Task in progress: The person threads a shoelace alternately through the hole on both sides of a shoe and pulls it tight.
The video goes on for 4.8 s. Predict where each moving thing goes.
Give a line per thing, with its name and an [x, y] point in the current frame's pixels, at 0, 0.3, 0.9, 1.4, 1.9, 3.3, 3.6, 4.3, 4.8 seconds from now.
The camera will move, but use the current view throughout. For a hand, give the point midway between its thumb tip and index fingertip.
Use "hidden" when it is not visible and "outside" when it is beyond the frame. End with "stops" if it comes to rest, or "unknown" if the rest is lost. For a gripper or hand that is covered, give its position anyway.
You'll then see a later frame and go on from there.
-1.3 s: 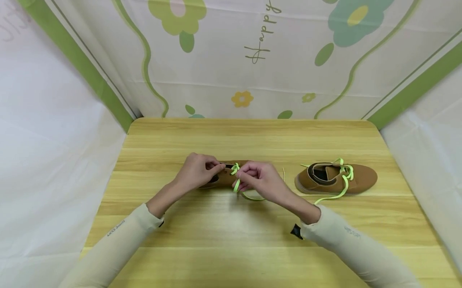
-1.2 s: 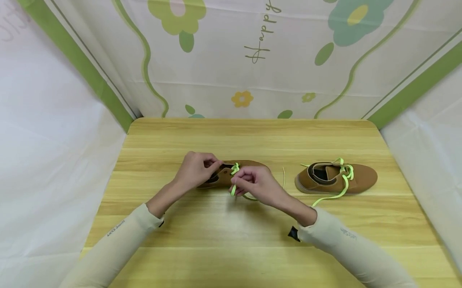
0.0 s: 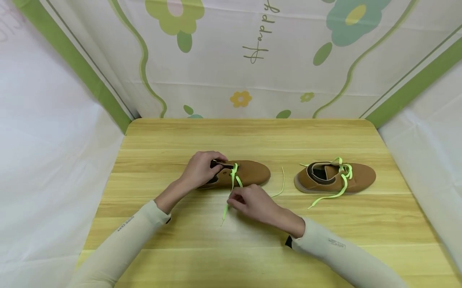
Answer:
neon green shoelace: [238, 178] [239, 182] [244, 194] [244, 193] [246, 191] [242, 193] stops
brown suede shoe: [242, 173] [242, 173] [242, 174] [243, 174] [243, 174] [229, 177] stops
right hand: [228, 204] [249, 188] [280, 176] [285, 180] [284, 178] [246, 166] [238, 167] stops

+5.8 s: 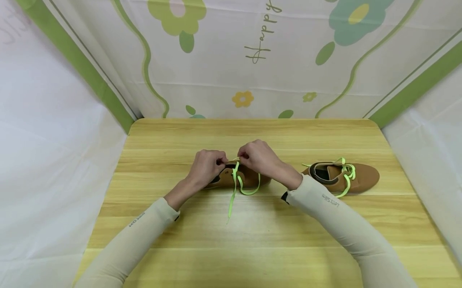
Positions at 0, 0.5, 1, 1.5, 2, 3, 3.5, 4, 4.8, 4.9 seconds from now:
neon green shoelace: [242, 189] [242, 188] [242, 189] [241, 188] [241, 188] [241, 188] [240, 184] [237, 174] [238, 169] [238, 169]
brown suede shoe: [230, 178] [229, 178] [230, 178] [229, 178] [230, 178] [230, 178] [230, 178] [231, 178] [243, 176] [243, 177]
right hand: [241, 159] [240, 159] [235, 161] [233, 161] [232, 162] [230, 162] [237, 159] [250, 158] [283, 142] [288, 138]

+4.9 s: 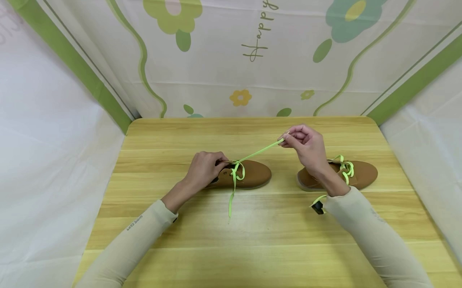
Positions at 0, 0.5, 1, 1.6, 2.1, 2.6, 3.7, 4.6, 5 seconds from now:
neon green shoelace: [237, 168] [238, 167] [237, 167] [237, 167] [237, 168] [236, 168] [235, 171] [235, 184] [235, 187]
brown suede shoe: [242, 176] [243, 174] [242, 174] [242, 174] [243, 175] [242, 175] [230, 179] [228, 181] [228, 182]
left hand: [228, 164] [227, 165] [227, 165] [227, 166] [225, 164] [220, 170] [221, 180] stops
right hand: [286, 136] [304, 123] [311, 127] [319, 130] [303, 122] [268, 134] [231, 163] [229, 170] [227, 171]

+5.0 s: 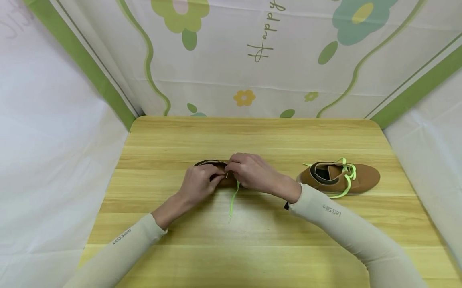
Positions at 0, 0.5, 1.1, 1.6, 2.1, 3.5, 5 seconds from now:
neon green shoelace: [238, 186] [237, 189] [237, 191] [238, 169] stops
brown suede shoe: [230, 182] [229, 181] [230, 181] [242, 178] [243, 176] stops
left hand: [224, 177] [222, 176] [225, 177] [225, 177] [225, 178] [224, 175] [225, 165]
right hand: [230, 171] [229, 174] [229, 174] [254, 169] [293, 158] [297, 165] [221, 201]

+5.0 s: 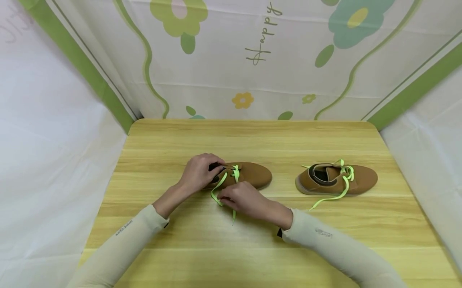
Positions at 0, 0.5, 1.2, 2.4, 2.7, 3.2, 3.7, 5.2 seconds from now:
neon green shoelace: [235, 173] [236, 173] [236, 174] [237, 174] [237, 174] [237, 173] [236, 172] [223, 179]
brown suede shoe: [243, 174] [243, 175] [243, 176] [243, 176] [243, 176] [243, 175] [231, 179] [231, 181]
right hand: [220, 203] [222, 206] [234, 212] [240, 217] [239, 215] [239, 207] [239, 183] [228, 165]

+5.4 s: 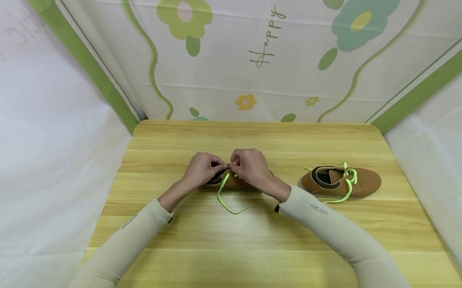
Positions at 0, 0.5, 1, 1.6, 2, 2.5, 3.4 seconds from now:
neon green shoelace: [225, 180] [226, 179] [238, 174] stops
brown suede shoe: [234, 182] [235, 182] [242, 180] stops
right hand: [231, 166] [228, 168] [228, 166] [241, 151] [265, 140] [284, 139] [276, 152]

